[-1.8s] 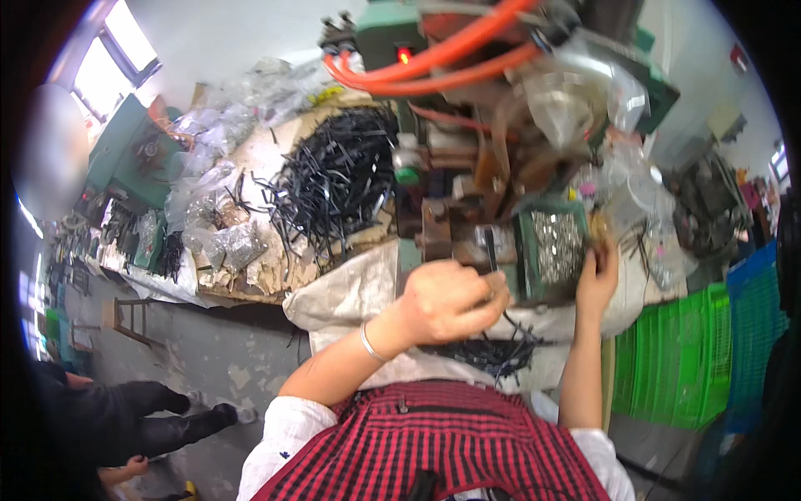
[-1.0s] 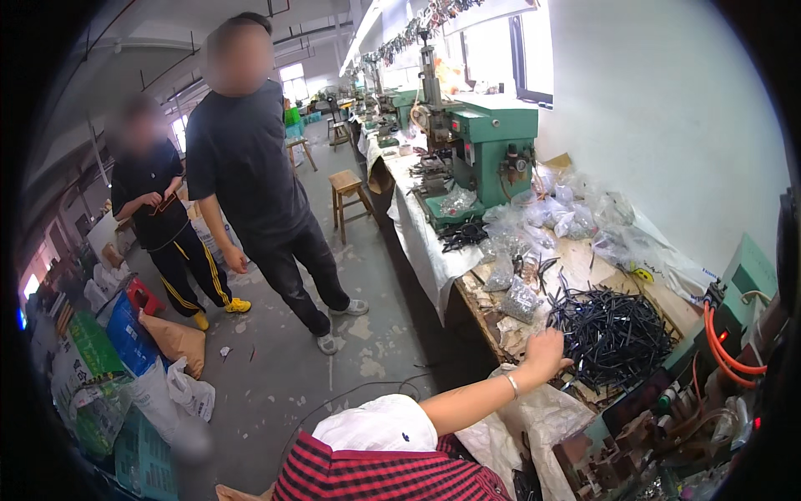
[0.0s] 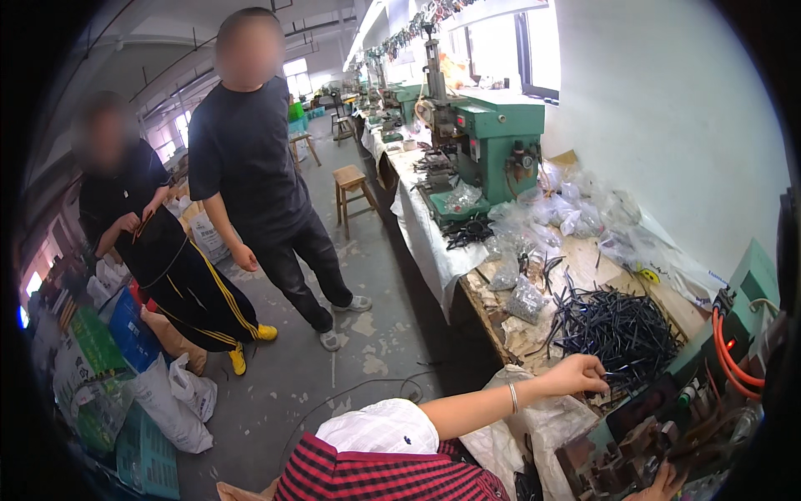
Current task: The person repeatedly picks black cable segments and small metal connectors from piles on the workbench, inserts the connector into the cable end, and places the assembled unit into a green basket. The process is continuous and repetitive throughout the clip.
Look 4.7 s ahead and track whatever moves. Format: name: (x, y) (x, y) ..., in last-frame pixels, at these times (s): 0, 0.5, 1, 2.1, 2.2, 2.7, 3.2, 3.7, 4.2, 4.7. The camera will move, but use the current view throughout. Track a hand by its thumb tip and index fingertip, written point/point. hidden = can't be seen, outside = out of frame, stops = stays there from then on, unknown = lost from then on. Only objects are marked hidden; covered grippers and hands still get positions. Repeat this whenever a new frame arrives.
black plastic strip: (608, 376) (647, 443) (644, 473) hidden hidden (646, 487) (646, 487) hidden hidden hidden
black plastic strip: hidden hidden hidden hidden hidden hidden (583, 336) outside outside outside
small black block: hidden hidden hidden hidden hidden hidden (613, 370) outside outside hidden
left hand: (606, 382)/(600, 383) (627, 467)/(630, 458) outside (613, 369)/(609, 353) (591, 365)/(588, 353) (603, 319)/(601, 316) (629, 335)/(639, 342) (637, 486)/outside (641, 485)/outside (568, 354)/(567, 350)
right hand: (660, 484)/(674, 469) (652, 499)/(670, 487) outside outside outside outside (657, 465)/(675, 460) outside outside outside

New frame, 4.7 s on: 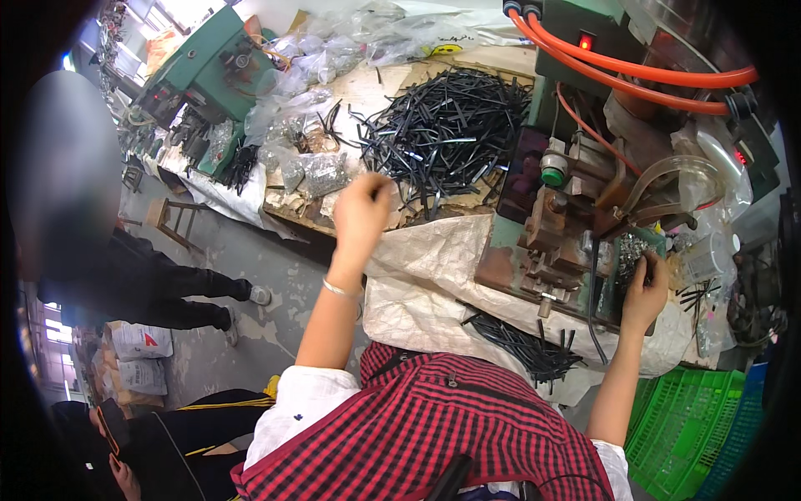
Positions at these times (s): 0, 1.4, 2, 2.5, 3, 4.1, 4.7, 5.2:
black plastic strip: hidden hidden (597, 231) (597, 267) (595, 302) hidden hidden hidden
black plastic strip: hidden hidden hidden hidden hidden (592, 271) (594, 291) hidden
left hand: (391, 189)/(388, 185) (593, 225)/(580, 211) (597, 304)/(599, 299) (490, 266)/(500, 262) (428, 160)/(420, 158) (582, 294)/(591, 291) (578, 320)/(589, 312) (438, 143)/(437, 139)
right hand: (645, 261)/(647, 254) (621, 266)/(630, 240) (646, 272)/(658, 262) (652, 260)/(656, 254) (647, 274)/(649, 270) (649, 265)/(660, 241) (634, 292)/(646, 288) (641, 280)/(649, 282)

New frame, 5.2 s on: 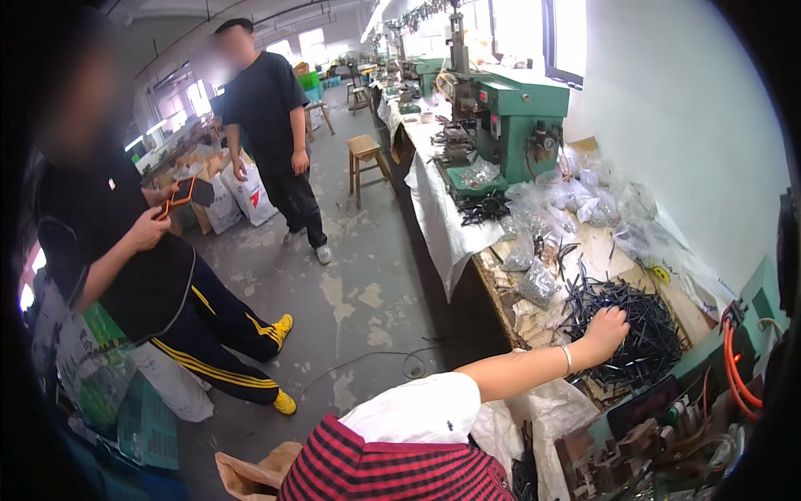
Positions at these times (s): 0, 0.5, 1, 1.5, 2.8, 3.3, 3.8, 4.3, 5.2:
black plastic strip: hidden hidden hidden hidden hidden (616, 350) (633, 375) (680, 379) (643, 467)
small black block: hidden hidden hidden hidden hidden (608, 367) (632, 399) (673, 420) hidden
left hand: (615, 339)/(617, 336) (621, 365)/(623, 356) (679, 425)/(675, 419) (613, 495)/(628, 490) (580, 338)/(590, 339) (619, 351)/(622, 346) (646, 378)/(643, 382) (687, 408)/(685, 405) outside/(611, 496)
right hand: outside outside (650, 476)/(665, 474) outside/(652, 493) outside (651, 485)/(654, 481) (648, 463)/(665, 455) (650, 461)/(670, 451) outside

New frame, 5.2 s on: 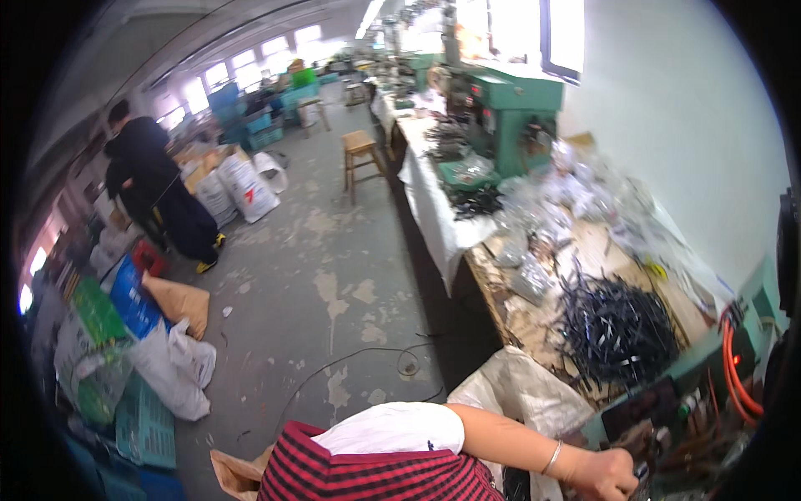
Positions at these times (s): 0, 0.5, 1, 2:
black plastic strip: (641, 471) hidden hidden (600, 493)
left hand: outside (610, 488)/(615, 482) (620, 456)/(629, 447) (585, 310)/(581, 311)

